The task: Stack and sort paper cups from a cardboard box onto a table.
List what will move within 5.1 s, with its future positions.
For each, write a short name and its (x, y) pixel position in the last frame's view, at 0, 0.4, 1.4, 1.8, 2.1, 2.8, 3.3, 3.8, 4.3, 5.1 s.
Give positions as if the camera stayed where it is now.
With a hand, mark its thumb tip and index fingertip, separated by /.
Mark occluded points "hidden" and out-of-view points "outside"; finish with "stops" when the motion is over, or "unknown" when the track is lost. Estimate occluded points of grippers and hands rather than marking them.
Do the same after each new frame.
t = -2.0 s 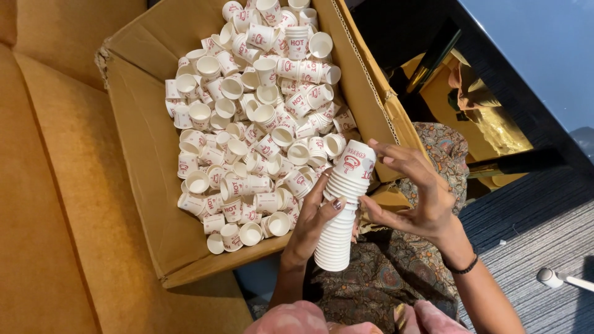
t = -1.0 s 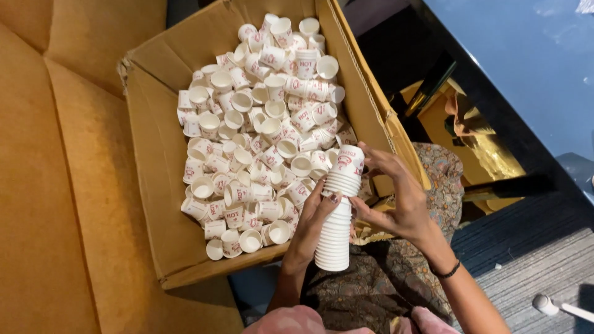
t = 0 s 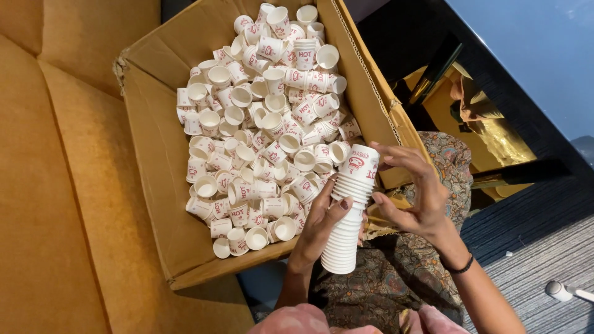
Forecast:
stack of white paper cups with red print: (347, 209) (350, 209) (348, 209) (344, 207) (344, 207) (343, 210) (326, 207) (330, 202) (332, 203) (335, 209)
left hand: (347, 202)/(349, 171) (344, 199)/(343, 171) (347, 199)/(346, 170) (342, 198)/(343, 170) (348, 204)/(344, 170) (353, 205)/(343, 168) (333, 202)/(318, 172) (331, 199)/(321, 170) (328, 193)/(330, 173) (332, 199)/(334, 175)
right hand: (373, 196)/(391, 159) (368, 206)/(395, 164) (368, 196)/(397, 161) (354, 223)/(382, 169) (353, 219)/(382, 170) (357, 222)/(342, 168) (344, 209)/(330, 165) (347, 200)/(336, 156) (346, 204)/(337, 160) (362, 190)/(370, 159)

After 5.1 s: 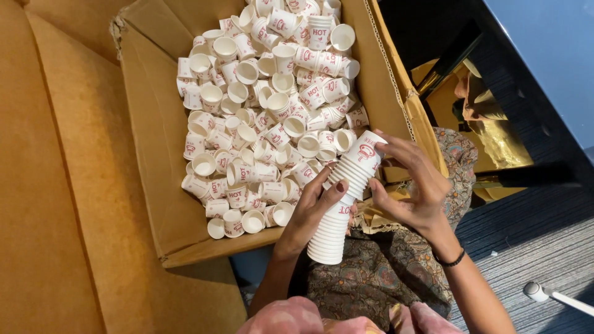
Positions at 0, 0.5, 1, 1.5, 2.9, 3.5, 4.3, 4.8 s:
right hand: (372, 178)/(384, 147) (370, 179)/(384, 151) (370, 183)/(380, 156) (367, 186)/(381, 157) (351, 223)/(369, 158) (344, 225)/(341, 168) (351, 205)/(356, 152) (353, 198)/(363, 148)

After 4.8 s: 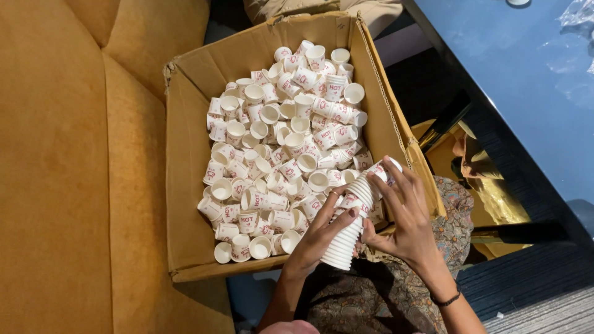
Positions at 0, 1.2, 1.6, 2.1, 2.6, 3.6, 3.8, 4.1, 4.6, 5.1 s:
left hand: (352, 212)/(350, 185) (348, 211)/(350, 181) (349, 211)/(351, 181) (351, 211)/(353, 181) (350, 208)/(352, 181) (350, 208)/(352, 177) stops
right hand: (361, 221)/(371, 177) (365, 219)/(382, 176) (367, 219)/(382, 176) (366, 220)/(384, 177) (366, 221)/(382, 176) (365, 230)/(383, 178) (368, 230)/(387, 180) (361, 236)/(385, 179) (359, 232)/(384, 178) (355, 230)/(384, 179)

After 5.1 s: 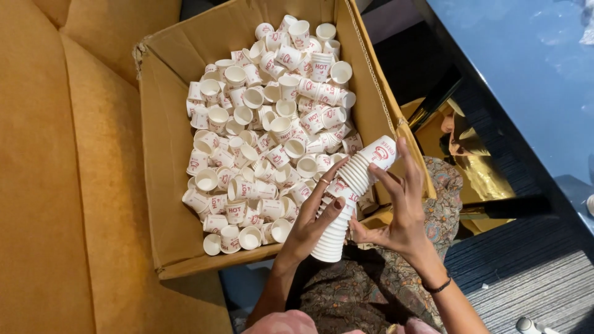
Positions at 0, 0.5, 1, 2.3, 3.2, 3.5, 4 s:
stack of white paper cups with red print: (344, 195) (345, 197) (348, 199) (348, 193) (344, 204) (334, 218) (334, 215)
left hand: (339, 201)/(341, 161) (345, 209)/(342, 164) (347, 210)/(345, 163) (340, 203)/(339, 172) (335, 205)/(335, 180) (337, 205)/(335, 174) (333, 203)/(326, 173)
right hand: (346, 220)/(374, 167) (348, 215)/(378, 164) (354, 216)/(389, 165) (357, 203)/(395, 157) (345, 247)/(375, 176) (341, 266)/(352, 186) (342, 254)/(344, 181)

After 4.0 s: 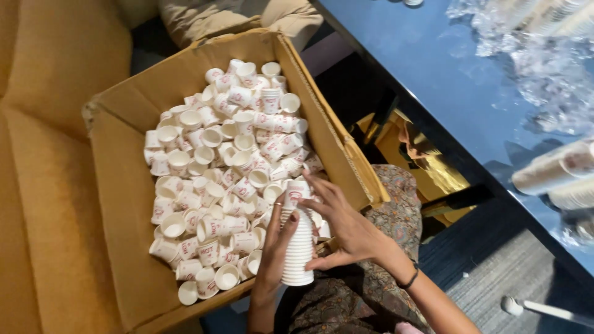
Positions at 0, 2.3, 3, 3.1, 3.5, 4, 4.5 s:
stack of white paper cups with red print: (297, 234) (277, 219) (274, 222) (273, 223) (298, 236) (300, 229) (299, 199)
left hand: (294, 223)/(286, 195) (257, 206)/(280, 197) (253, 210)/(274, 198) (251, 210)/(273, 199) (283, 216)/(309, 213) (291, 207)/(311, 207) (304, 176)/(313, 179)

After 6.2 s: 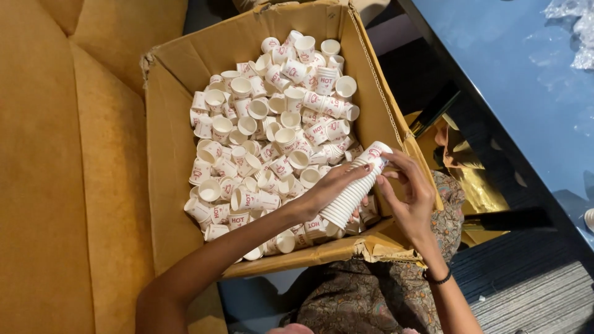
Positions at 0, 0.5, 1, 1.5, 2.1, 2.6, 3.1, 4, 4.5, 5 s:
right hand: (378, 177)/(387, 155) (376, 178)/(390, 148) (378, 175)/(392, 147) (371, 181)/(389, 148) (366, 188)/(387, 147) (365, 187)/(388, 146) (375, 176)/(390, 146) (372, 178)/(391, 144) (368, 181)/(390, 145) (366, 188)/(392, 141)

